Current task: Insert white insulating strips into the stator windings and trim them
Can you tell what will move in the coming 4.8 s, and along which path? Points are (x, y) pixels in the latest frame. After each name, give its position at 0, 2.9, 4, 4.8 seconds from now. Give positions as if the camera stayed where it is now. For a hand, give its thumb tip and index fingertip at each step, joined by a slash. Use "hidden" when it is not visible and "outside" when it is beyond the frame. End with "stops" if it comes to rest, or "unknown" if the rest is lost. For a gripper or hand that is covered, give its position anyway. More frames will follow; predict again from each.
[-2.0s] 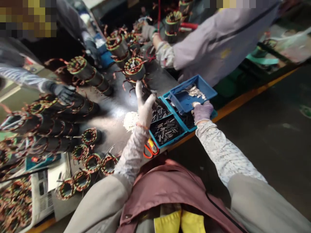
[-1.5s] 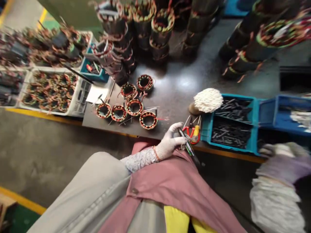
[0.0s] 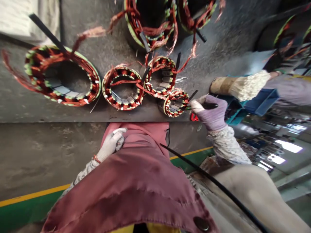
black marker with green label: (207, 106) (134, 71) (169, 39) outside
left hand: (125, 131)/(126, 131) (111, 134)/(114, 136) (105, 134)/(109, 141) (116, 128)/(117, 137)
right hand: (191, 102)/(194, 107) (108, 74)/(120, 80) (164, 12)/(186, 31) outside

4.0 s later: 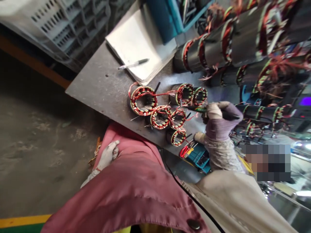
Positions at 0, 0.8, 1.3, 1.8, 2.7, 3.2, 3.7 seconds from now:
black marker with green label: (204, 110) (203, 96) (211, 99) (213, 98) (185, 167) (203, 162) (185, 134)
copper-wound stator: (177, 137) (177, 137) (177, 137) (177, 137) (177, 137) (173, 133) (167, 129)
left hand: (121, 140)/(117, 148) (129, 139)/(124, 148) (131, 138)/(125, 148) (130, 138)/(129, 143) (176, 183)/(180, 159) (190, 144)/(189, 136) (148, 112)/(141, 90)
right hand: (206, 105)/(209, 111) (196, 93)/(196, 95) (212, 95)/(215, 97) (209, 95)/(212, 98) (188, 162)/(183, 163) (208, 162)/(202, 159) (185, 140)/(185, 133)

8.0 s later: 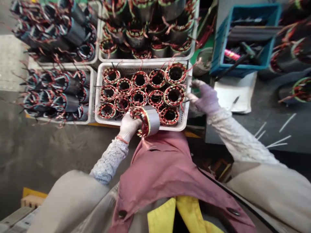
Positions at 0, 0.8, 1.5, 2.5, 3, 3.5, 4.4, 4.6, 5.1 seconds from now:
copper-wound stator: (145, 121) (148, 111) (151, 111) stops
copper-wound stator: hidden hidden hidden (310, 88) (307, 95) (278, 109) (215, 142) (176, 140) (146, 146)
copper-wound stator: (299, 92) (299, 92) (299, 92) outside outside outside (301, 149) (236, 140) (188, 111)
left hand: (146, 116)/(142, 112) (149, 121)/(150, 114) (150, 122)/(151, 117) (294, 125)/outside (306, 102)/(302, 100) unknown
right hand: (185, 94)/(190, 83) (166, 123)/(164, 121) (165, 124)/(164, 121) outside outside unknown

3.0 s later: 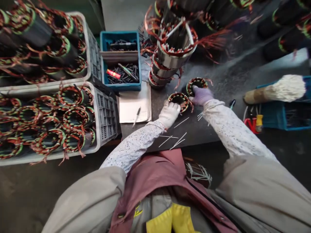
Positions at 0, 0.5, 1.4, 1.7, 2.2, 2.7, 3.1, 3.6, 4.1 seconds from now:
copper-wound stator: (178, 102) (154, 120) (86, 172) (48, 182) (19, 197) (23, 197) outside (15, 102) (63, 100)
copper-wound stator: (197, 88) (178, 107) (111, 174) (74, 175) (27, 156) (66, 117) (68, 122) stops

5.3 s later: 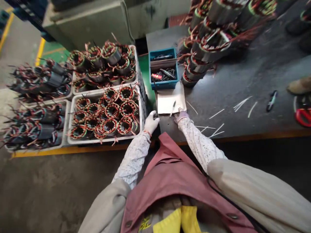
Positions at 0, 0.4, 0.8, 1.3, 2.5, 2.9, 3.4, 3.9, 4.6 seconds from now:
white paper notebook: hidden (173, 102) (195, 123) (177, 123) (178, 122) (178, 121) (179, 119) stops
clear ballpoint pen: (173, 108) (173, 108) (173, 108) (173, 108) (186, 111) (183, 114) (181, 118) stops
left hand: (158, 119)/(157, 111) (162, 95)/(162, 87) (175, 111)/(181, 97) (165, 129)/(159, 121) (172, 129)/(172, 125) stops

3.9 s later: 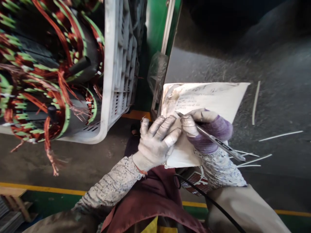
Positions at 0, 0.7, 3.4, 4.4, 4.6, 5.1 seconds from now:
clear ballpoint pen: (212, 136) (209, 137) (222, 138) (219, 138) (219, 138) (223, 138)

